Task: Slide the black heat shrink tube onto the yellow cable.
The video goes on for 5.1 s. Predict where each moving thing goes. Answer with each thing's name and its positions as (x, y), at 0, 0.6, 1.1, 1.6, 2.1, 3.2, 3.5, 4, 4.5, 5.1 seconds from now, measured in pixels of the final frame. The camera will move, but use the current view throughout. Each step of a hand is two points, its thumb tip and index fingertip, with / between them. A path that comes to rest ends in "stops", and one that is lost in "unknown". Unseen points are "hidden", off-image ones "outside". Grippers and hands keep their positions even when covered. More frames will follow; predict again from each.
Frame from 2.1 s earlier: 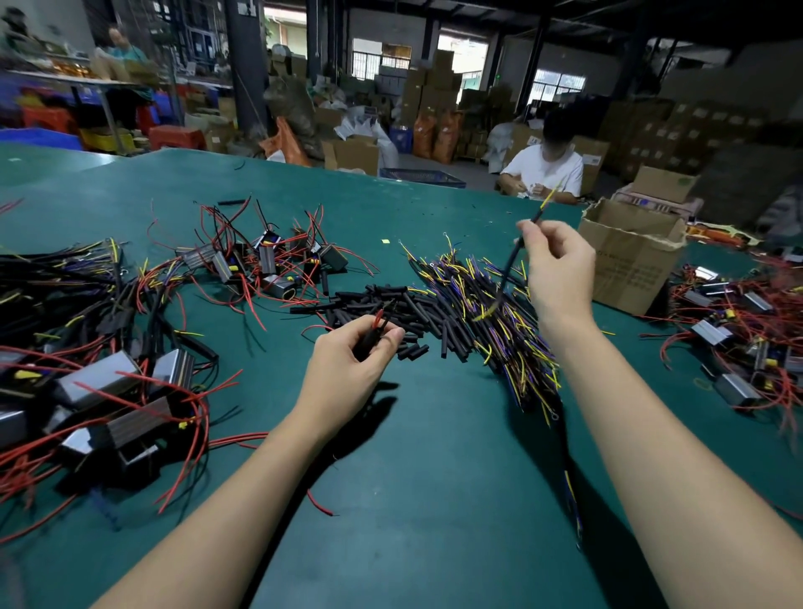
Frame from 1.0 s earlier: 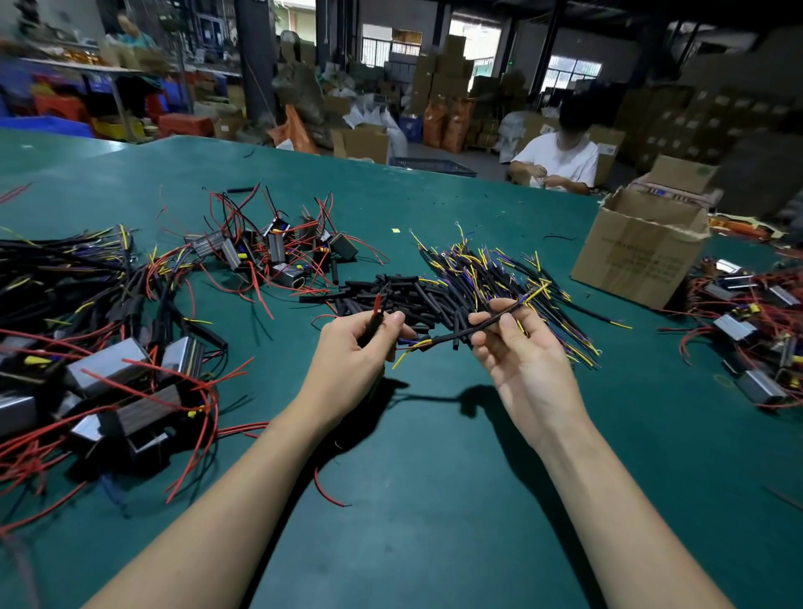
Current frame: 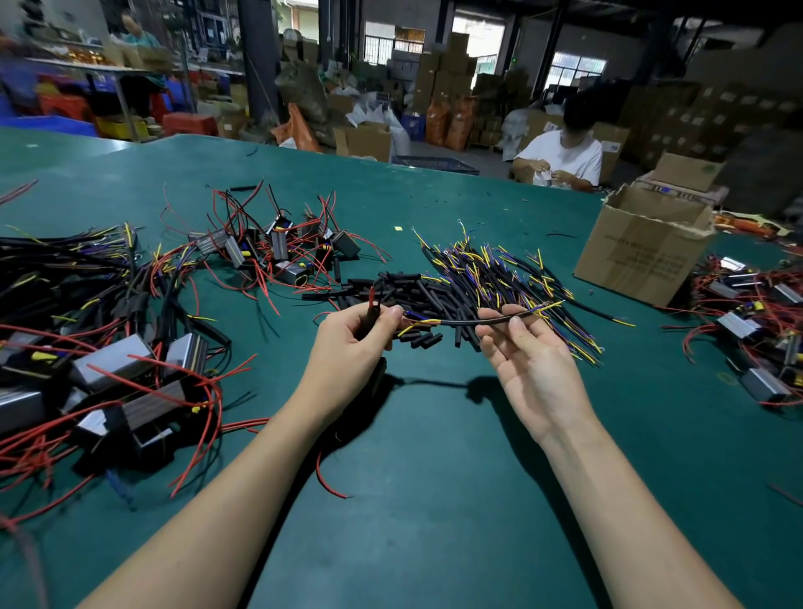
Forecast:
small module with red and black leads in black heat shrink tubes: (368, 323) (371, 323) (371, 323) (369, 323) (377, 327) (383, 334) (383, 329) (373, 325) (381, 327) (381, 329)
black-sleeved cable with yellow and purple wires: hidden hidden (525, 269) (501, 306) (510, 312) (494, 325) (487, 326) (487, 328) (485, 329) hidden
left hand: (396, 307)/(402, 334) (397, 305)/(411, 326) (398, 305)/(412, 328) (398, 306)/(412, 327) (411, 311)/(420, 330) (414, 336)/(416, 347) (409, 324)/(409, 342) (401, 312)/(416, 337) (409, 323)/(411, 338) (409, 324)/(418, 322)
right hand: (507, 318)/(502, 309) (562, 278)/(560, 275) (545, 291)/(538, 292) (469, 332)/(463, 332) (466, 332)/(461, 326) (527, 312)/(517, 299) (522, 318)/(512, 303) (522, 326)/(523, 319) (497, 325)/(487, 324) (529, 286)/(523, 282)

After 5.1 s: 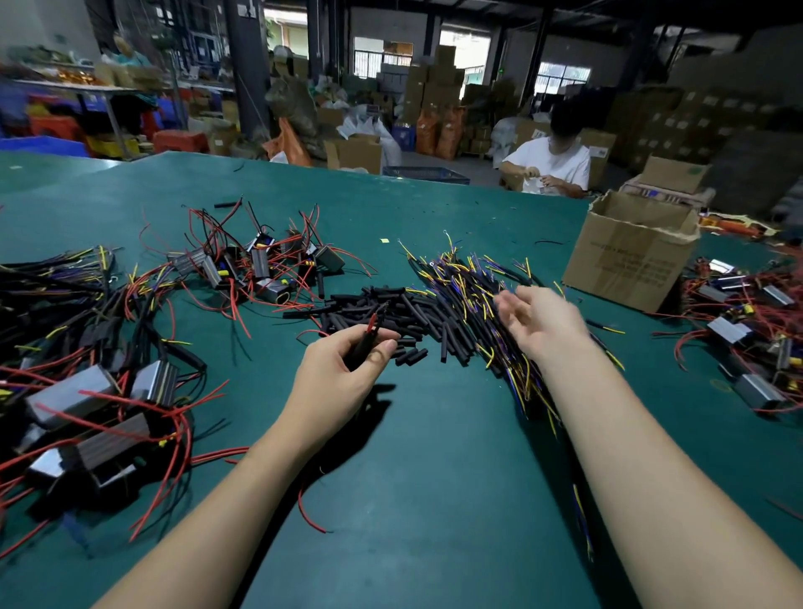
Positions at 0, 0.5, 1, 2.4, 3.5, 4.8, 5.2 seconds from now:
black-sleeved cable with yellow and purple wires: hidden (518, 285) (471, 322) (467, 333) (469, 333) hidden hidden
black-sleeved cable with yellow and purple wires: hidden hidden hidden hidden hidden (498, 316) (515, 323)
right hand: (514, 298)/(508, 294) (527, 299)/(514, 300) (475, 315)/(471, 316) (459, 330)/(461, 330) (472, 322)/(475, 330) (507, 320)/(512, 327) (503, 294)/(492, 302)

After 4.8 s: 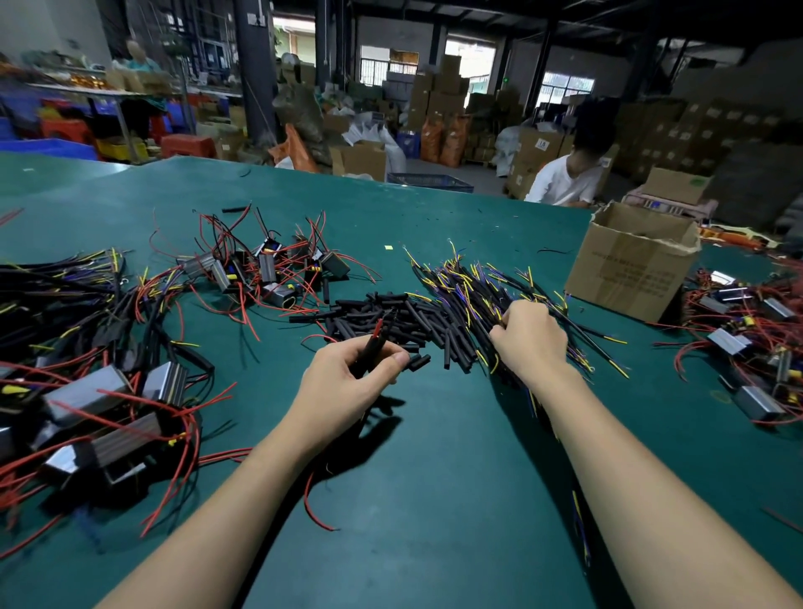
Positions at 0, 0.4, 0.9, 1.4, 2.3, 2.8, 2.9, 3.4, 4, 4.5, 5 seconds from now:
small module with red and black leads in black heat shrink tubes: (368, 355) (370, 355) (369, 356) (351, 348) (367, 356) (362, 355) (364, 356) (377, 361) (374, 355) (386, 364) (390, 360)
black-sleeved cable with yellow and purple wires: (501, 324) (518, 332) (504, 350) (460, 385) (467, 362) (471, 364) (472, 363) (471, 359) (471, 361) (474, 360) (463, 377)
left hand: (405, 354)/(408, 359) (407, 352)/(410, 357) (405, 352)/(407, 361) (399, 331)/(403, 330) (414, 340)/(414, 350) (400, 333)/(405, 325) (402, 334)/(410, 328) (425, 346)/(427, 340) (412, 333)/(420, 352) (422, 352)/(428, 338) (424, 338)/(427, 358)
right hand: (510, 329)/(514, 336) (506, 303)/(495, 311) (500, 310)/(489, 312) (425, 352)/(416, 351) (431, 327)/(425, 337) (435, 341)/(434, 352) (431, 340)/(429, 350) (433, 343)/(429, 350) (434, 341)/(429, 342) (432, 352)/(430, 357) (444, 343)/(446, 355)

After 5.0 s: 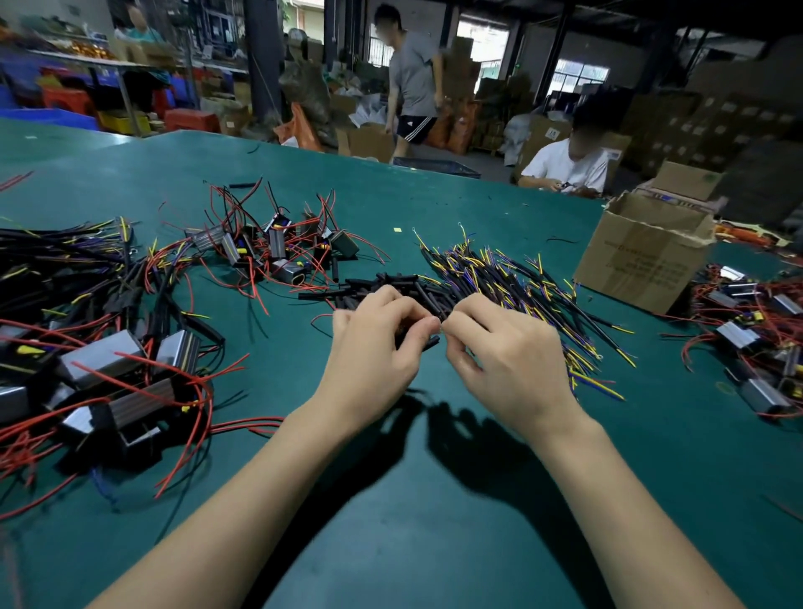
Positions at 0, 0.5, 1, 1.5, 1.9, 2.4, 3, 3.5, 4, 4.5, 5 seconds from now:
small module with red and black leads in black heat shrink tubes: (401, 337) (398, 344) (383, 367) (400, 344) (390, 340) (400, 345) (393, 345) (403, 354) (388, 339) (384, 338) (362, 389)
black-sleeved cable with yellow and purple wires: (474, 355) (484, 336) (463, 362) (478, 341) (471, 346) (480, 345) (462, 351) (471, 349) (463, 345) (465, 351) (456, 349)
left hand: (436, 315)/(439, 335) (438, 331)/(435, 326) (432, 329)/(433, 348) (428, 328)/(423, 329) (431, 318)/(429, 331) (433, 329)/(431, 335) (433, 332)/(426, 335) (430, 333)/(423, 340) (431, 335)/(431, 340) (430, 331)/(428, 350) (419, 335)/(423, 354)
right hand: (457, 321)/(458, 334) (442, 332)/(441, 335) (444, 331)/(444, 340) (440, 330)/(440, 335) (437, 329)/(437, 335) (435, 337)/(438, 342) (441, 337)/(444, 341) (441, 338)/(442, 343) (437, 338)/(433, 337) (439, 330)/(435, 337) (439, 314)/(432, 315)

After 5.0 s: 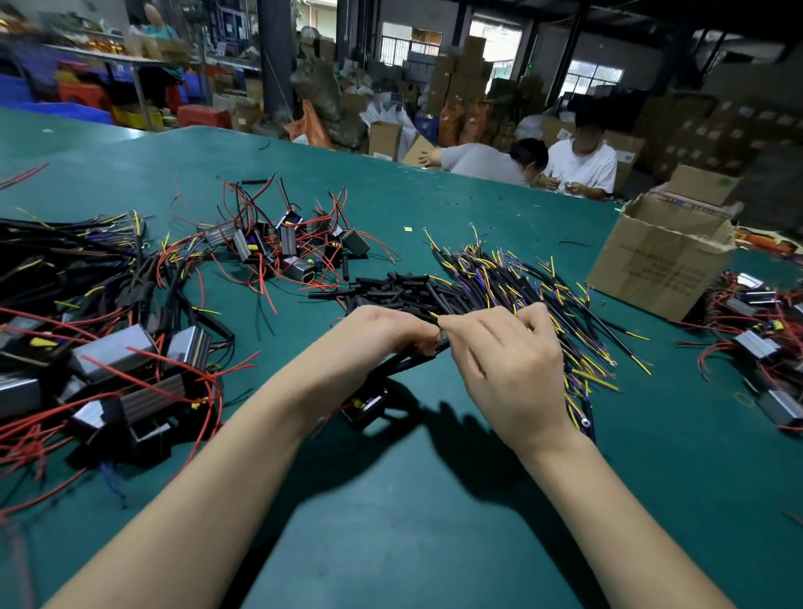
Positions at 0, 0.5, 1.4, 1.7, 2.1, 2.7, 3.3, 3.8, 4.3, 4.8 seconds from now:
small module with red and black leads in black heat shrink tubes: (374, 389) (379, 382) (371, 399) (408, 341) (369, 397) (402, 333) (401, 338) (382, 381) (378, 385) (400, 369)
black-sleeved cable with yellow and purple wires: (469, 352) (500, 338) (492, 359) (484, 362) (490, 361) (492, 349) stops
left hand: (432, 336)/(436, 356) (433, 299)/(443, 322) (448, 331)/(445, 345) (447, 337)/(444, 348) (444, 329)/(451, 323) (448, 321)/(448, 330) (442, 331)/(439, 341) (431, 327)/(436, 330) (424, 330)/(436, 335) (432, 336)/(441, 338)
right hand: (454, 315)/(446, 317) (455, 315)/(445, 316) (454, 324)/(457, 321) (453, 326)/(454, 323) (460, 323)/(458, 321) (447, 337)/(450, 334) (446, 334)/(443, 340) (452, 331)/(449, 337) (449, 332)/(445, 336) (442, 335)/(441, 337)

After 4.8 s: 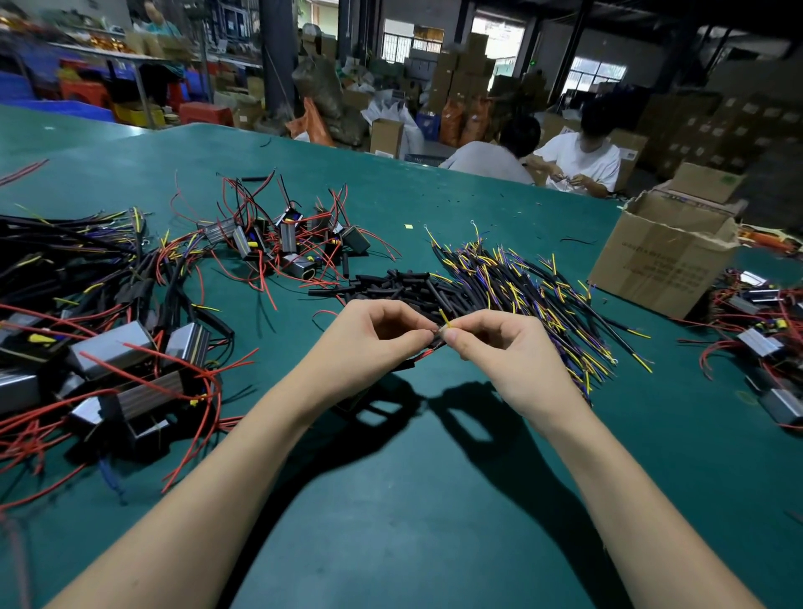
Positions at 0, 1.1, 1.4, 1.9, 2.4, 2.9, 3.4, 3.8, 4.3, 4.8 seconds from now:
small module with red and black leads in black heat shrink tubes: (399, 367) (408, 360) (411, 361) (404, 350) (317, 363) (401, 342) (407, 355) (331, 359) (321, 365) (317, 368)
black-sleeved cable with yellow and purple wires: (489, 342) (484, 342) (474, 354) (477, 350) (462, 350) (473, 348) (495, 348) (482, 356) (474, 361) (466, 356)
left hand: (431, 333)/(439, 335) (431, 327)/(438, 340) (430, 332)/(434, 348) (429, 348)/(432, 339) (428, 342)/(431, 346) (429, 333)/(433, 334) (440, 339)/(441, 337) (440, 341)/(439, 347) (439, 348)/(444, 347) (437, 341)/(433, 348)
right hand: (441, 332)/(439, 335) (441, 337)/(440, 336) (443, 345)/(442, 347) (443, 345)/(442, 348) (452, 342)/(448, 347) (453, 323)/(444, 335) (444, 347)/(448, 349) (451, 352)/(454, 357) stops

